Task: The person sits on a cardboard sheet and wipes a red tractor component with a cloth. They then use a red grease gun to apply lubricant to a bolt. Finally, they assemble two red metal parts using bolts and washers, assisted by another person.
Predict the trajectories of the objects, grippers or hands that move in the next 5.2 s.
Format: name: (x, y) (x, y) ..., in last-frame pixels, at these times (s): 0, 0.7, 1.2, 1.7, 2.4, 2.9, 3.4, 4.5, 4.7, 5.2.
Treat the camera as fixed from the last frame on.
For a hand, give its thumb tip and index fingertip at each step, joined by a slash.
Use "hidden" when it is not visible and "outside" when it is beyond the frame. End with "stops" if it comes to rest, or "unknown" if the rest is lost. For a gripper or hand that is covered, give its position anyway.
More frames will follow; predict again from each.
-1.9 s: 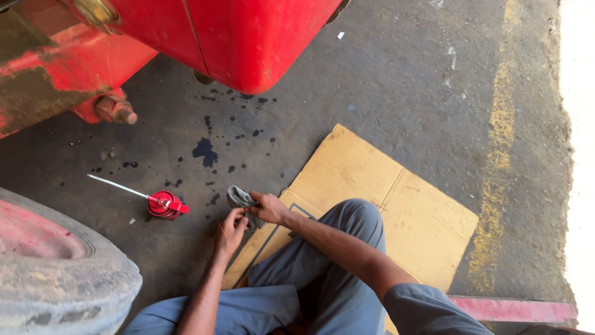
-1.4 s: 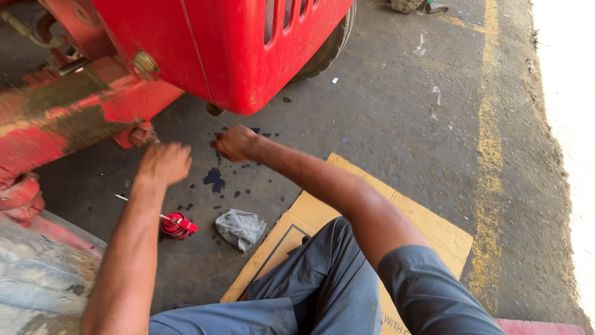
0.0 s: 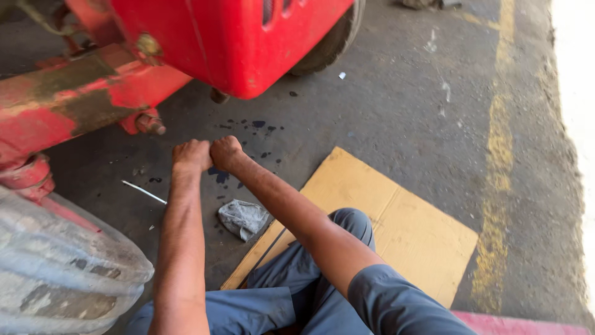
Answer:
long brass-coloured bolt: hidden hidden hidden hidden hidden hidden hidden (425, 226) (425, 226) (435, 250)
left hand: (203, 157)/(205, 153) (218, 225)/(222, 216) (240, 228)/(242, 220) (246, 223)/(247, 217) (242, 223)/(245, 216) (242, 224)/(245, 219) (241, 220)/(243, 214) stops
right hand: (219, 163)/(220, 159) (276, 205)/(272, 204) (284, 191)/(278, 186) (448, 111)/(444, 105) (559, 107)/(548, 98) outside/(589, 160) outside (416, 253)/(424, 258) (416, 250)/(420, 259) (436, 249)/(431, 250)

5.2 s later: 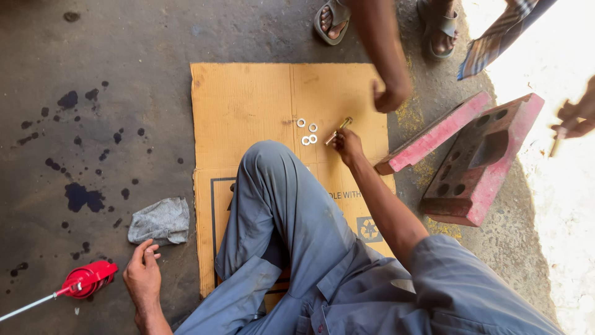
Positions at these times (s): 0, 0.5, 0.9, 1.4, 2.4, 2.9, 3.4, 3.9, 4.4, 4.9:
long brass-coloured bolt: (338, 131) (248, 182) (189, 248) (191, 256) (190, 282) (139, 226) (277, 40) (475, 99) outside (478, 154)
thin red metal plate: (435, 134) (435, 134) (435, 134) (435, 134) (435, 134) (435, 134) (435, 134) (435, 134) (435, 134) (481, 72)
flat silver washer: (313, 139) (313, 139) (313, 139) (313, 140) (301, 98) stops
left hand: (148, 247)/(149, 241) (195, 210)/(211, 179) (148, 243)/(162, 232) (157, 249)/(169, 240) (148, 270)/(159, 262) (87, 171)/(114, 174) (281, 42)/(264, 38) (528, 74)/(510, 74) (564, 104)/(546, 101) (456, 121)/(448, 111)
right hand: (339, 125)/(336, 128) (254, 187)/(245, 167) (317, 132)/(315, 122) (311, 146)/(315, 137) (328, 166)/(332, 153) (405, 235)/(404, 220) (411, 212)/(414, 207) (560, 129)/(539, 130) (566, 154)/(551, 150) (467, 154)/(461, 157)

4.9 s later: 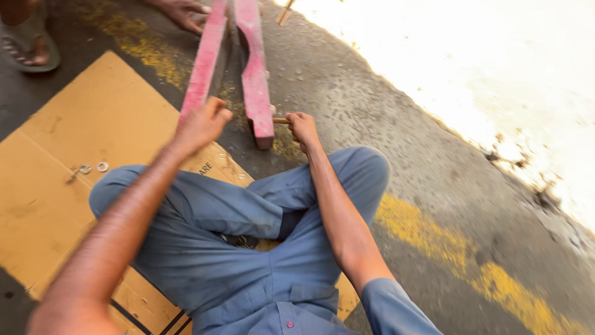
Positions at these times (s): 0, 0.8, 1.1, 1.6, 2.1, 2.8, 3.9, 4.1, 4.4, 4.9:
long brass-coloured bolt: (282, 120) (268, 109) (266, 104) (261, 103) (261, 105) (263, 106) (266, 110) (265, 108) (268, 110) (264, 116)
thin red metal plate: (205, 61) (239, 61) (244, 57) (245, 56) (247, 58) (250, 58) (253, 62) (255, 59) (259, 61) (264, 66)
thick red notched metal block: (253, 73) (278, 45) (277, 40) (271, 36) (270, 36) (272, 35) (275, 33) (272, 32) stops
left hand: (227, 112)/(221, 103) (225, 118)/(205, 105) (226, 110)/(208, 102) (235, 115)/(218, 104) (236, 119)/(220, 104) (240, 120)/(222, 97) (247, 123)/(228, 99) (250, 120)/(231, 96) (258, 121)/(234, 96) (251, 120)/(246, 101)
right hand: (289, 115)/(288, 120) (299, 102)/(300, 101) (297, 103)/(296, 102) (294, 99)/(294, 102) (293, 101)/(292, 103) (298, 98)/(292, 102) (299, 103)/(291, 110) stops

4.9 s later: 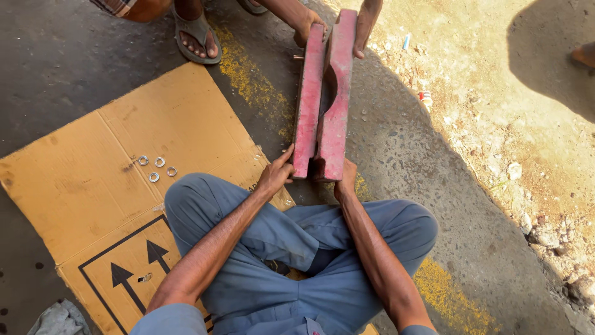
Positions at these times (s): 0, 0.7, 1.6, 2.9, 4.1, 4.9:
long brass-coloured bolt: (302, 156) (295, 160) (309, 164) hidden (318, 168) (294, 157)
thin red metal plate: (308, 100) (315, 110) (302, 115) (294, 117) (309, 112) (308, 116)
thick red notched metal block: (336, 96) (350, 112) (338, 115) (331, 106) (346, 111) (345, 116)
left hand: (292, 167)/(289, 143) (292, 165)/(291, 161) (281, 160)/(288, 160) (304, 180)/(275, 165) (302, 189)/(288, 157) (296, 188)/(293, 159)
right hand: (337, 154)/(330, 156) (347, 169)/(342, 165) (334, 168)/(330, 164) (313, 121)/(309, 115) (343, 171)/(342, 165) (345, 170)/(340, 167)

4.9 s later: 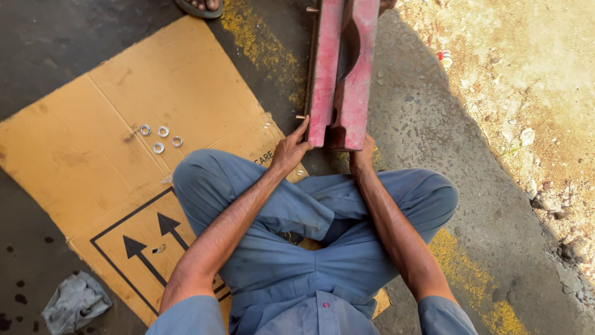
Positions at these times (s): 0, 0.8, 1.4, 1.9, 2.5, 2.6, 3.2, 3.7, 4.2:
long brass-coloured bolt: (301, 117) (316, 118) (313, 128) (314, 128) (313, 125) (315, 125) (313, 129) (312, 126) (308, 126)
thin red metal plate: (323, 70) (330, 72) (330, 79) (333, 78) (331, 75) (333, 76) (336, 80) (331, 75) (331, 74)
left hand: (310, 147)/(305, 117) (314, 142)/(304, 123) (312, 134)/(304, 127) (314, 142)/(305, 127) (312, 139)/(306, 125) (313, 138)/(307, 124) (311, 144)/(307, 127) (305, 139)/(304, 124) (304, 140)/(303, 124)
right hand: (353, 130)/(348, 127) (374, 127)/(365, 122) (365, 142)/(359, 138) (364, 146)/(359, 142) (363, 142)/(358, 139) (364, 140)/(359, 136) (357, 138)/(349, 134) (362, 130)/(354, 126) (358, 133)/(354, 127)

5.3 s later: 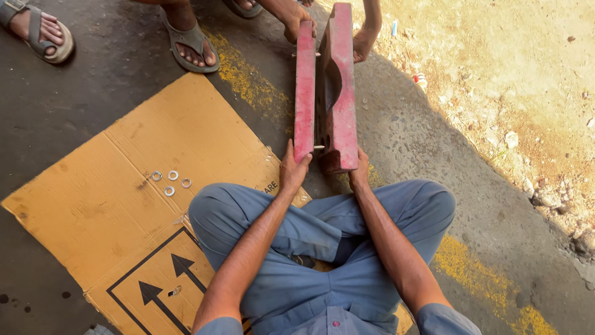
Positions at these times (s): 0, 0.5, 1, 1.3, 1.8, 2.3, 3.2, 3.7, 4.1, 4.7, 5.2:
long brass-coloured bolt: (319, 147) (315, 147) (300, 137) (291, 139) (293, 139) (294, 139) (289, 141) (296, 145) (349, 124) (321, 124) (283, 129)
thin red metal plate: (305, 91) (295, 96) (275, 90) (266, 89) (265, 104) (271, 89) (266, 90) (266, 91) (264, 96) (234, 114) (235, 145)
thick red notched metal block: (339, 90) (338, 88) (327, 91) (317, 98) (321, 93) stops
left hand: (310, 155)/(289, 139) (304, 155)/(289, 141) (291, 149)/(266, 129) (293, 146)/(276, 124) (302, 154)/(293, 132) (291, 155)/(258, 133) (274, 162)/(252, 141) (274, 159)/(251, 137) (267, 154)/(246, 138) (203, 81)/(212, 71) (194, 90)/(198, 67)
right hand: (346, 148)/(343, 142) (345, 147)/(343, 141) (326, 130)/(321, 126) (316, 131)/(311, 128) (311, 141)/(305, 141) (323, 141)/(320, 145) (324, 137)/(317, 139) (332, 134)/(327, 137) (366, 130)/(365, 131) (333, 138)/(319, 135) (305, 159)/(293, 142)

